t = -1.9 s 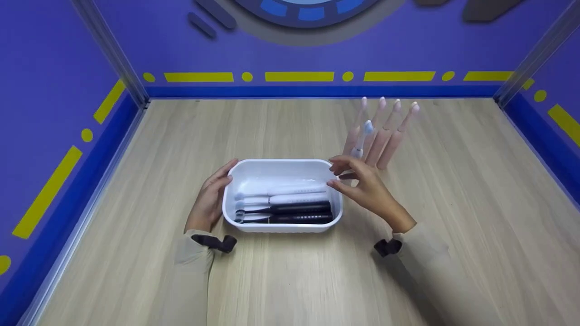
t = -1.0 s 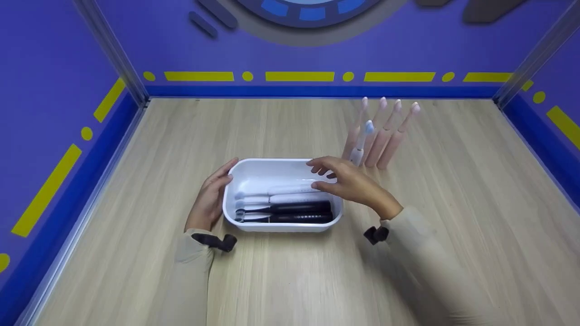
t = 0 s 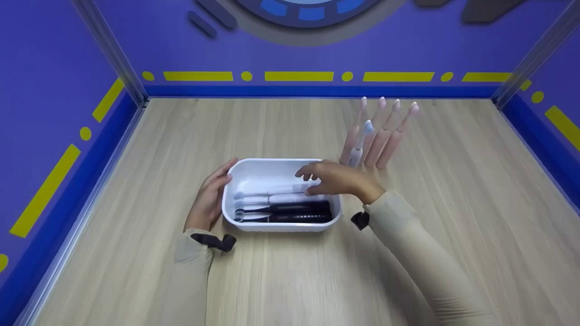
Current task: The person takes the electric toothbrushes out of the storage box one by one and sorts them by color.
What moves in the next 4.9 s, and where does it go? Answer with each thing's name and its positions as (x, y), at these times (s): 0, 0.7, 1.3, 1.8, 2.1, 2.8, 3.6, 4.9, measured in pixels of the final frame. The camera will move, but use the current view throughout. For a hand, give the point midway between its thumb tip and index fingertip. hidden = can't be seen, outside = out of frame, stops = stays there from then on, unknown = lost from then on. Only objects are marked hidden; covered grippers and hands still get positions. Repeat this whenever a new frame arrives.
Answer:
right hand: (305, 189) (303, 189) (302, 188) (297, 188) (295, 188) (301, 192) (300, 193) (301, 200)

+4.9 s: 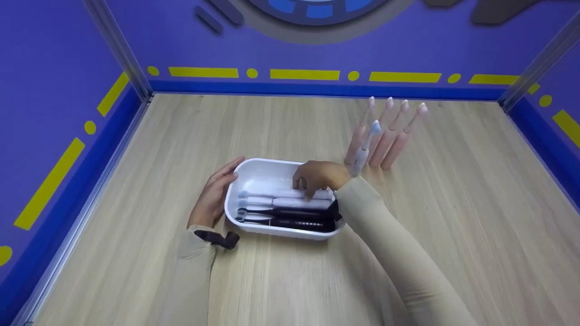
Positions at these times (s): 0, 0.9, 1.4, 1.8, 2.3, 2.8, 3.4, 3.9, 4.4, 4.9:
white electric toothbrush with tapered handle: (290, 193) (291, 190) (291, 189) (291, 188) (288, 186) (291, 179) (309, 172) (326, 163) (345, 156) (363, 155)
right hand: (305, 199) (304, 191) (305, 192) (306, 191) (303, 192) (308, 188) (322, 183) (337, 174) (353, 170) (365, 170)

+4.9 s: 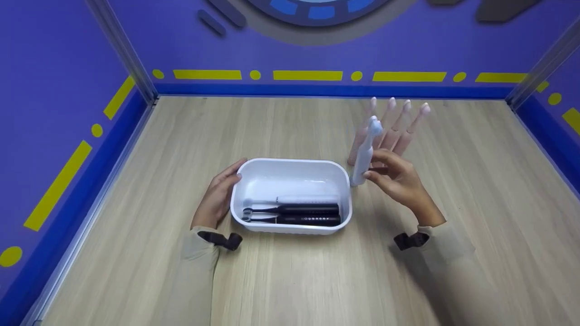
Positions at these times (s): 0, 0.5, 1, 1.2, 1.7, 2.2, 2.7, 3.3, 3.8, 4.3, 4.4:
white electric toothbrush with tapered handle: (365, 156) (379, 153) (392, 148) (392, 148) (385, 149) (379, 152) (377, 154) stops
right hand: (367, 171) (379, 168) (389, 162) (388, 162) (383, 164) (379, 165) stops

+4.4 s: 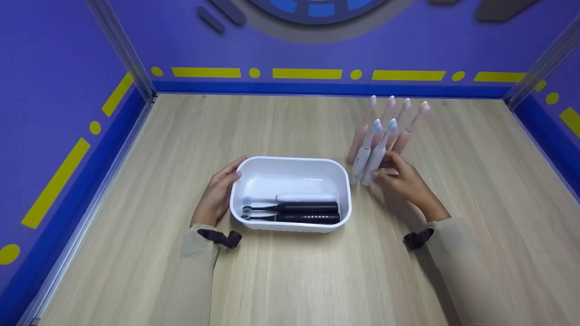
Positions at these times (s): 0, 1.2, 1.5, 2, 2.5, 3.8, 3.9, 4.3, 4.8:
right hand: (377, 167) (394, 155) (388, 160) (371, 165) (351, 170) (315, 189) (314, 190) (308, 193) (305, 194)

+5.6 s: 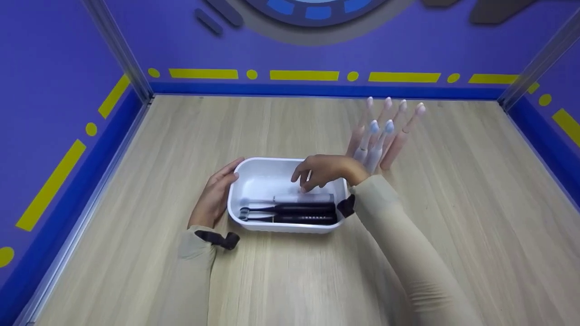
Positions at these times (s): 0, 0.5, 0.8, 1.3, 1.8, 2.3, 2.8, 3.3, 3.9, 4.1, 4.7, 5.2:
white electric toothbrush with metallic ring: (292, 198) (292, 198) (292, 198) (292, 198) (292, 198) (291, 199) (292, 199) (292, 198) (290, 197) (290, 196) (291, 189) (291, 185)
right hand: (301, 191) (301, 196) (300, 199) (299, 203) (300, 203) (300, 203) (301, 204) (300, 202) (300, 202) (300, 201) (301, 195) (300, 191)

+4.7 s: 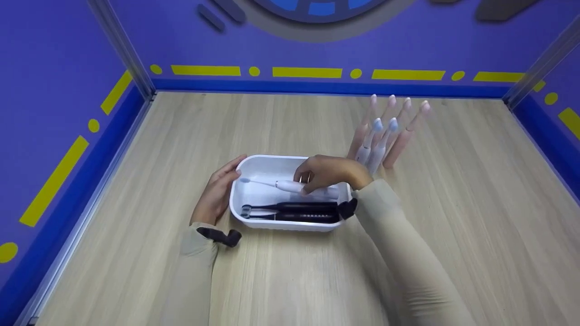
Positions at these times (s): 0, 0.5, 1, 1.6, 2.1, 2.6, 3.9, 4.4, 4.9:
white electric toothbrush with metallic ring: (294, 187) (293, 183) (296, 175) (309, 167) (323, 165) (337, 162) (396, 153) (403, 153) (402, 153)
right hand: (304, 193) (303, 189) (305, 183) (316, 174) (329, 172) (345, 172) (396, 164) stops

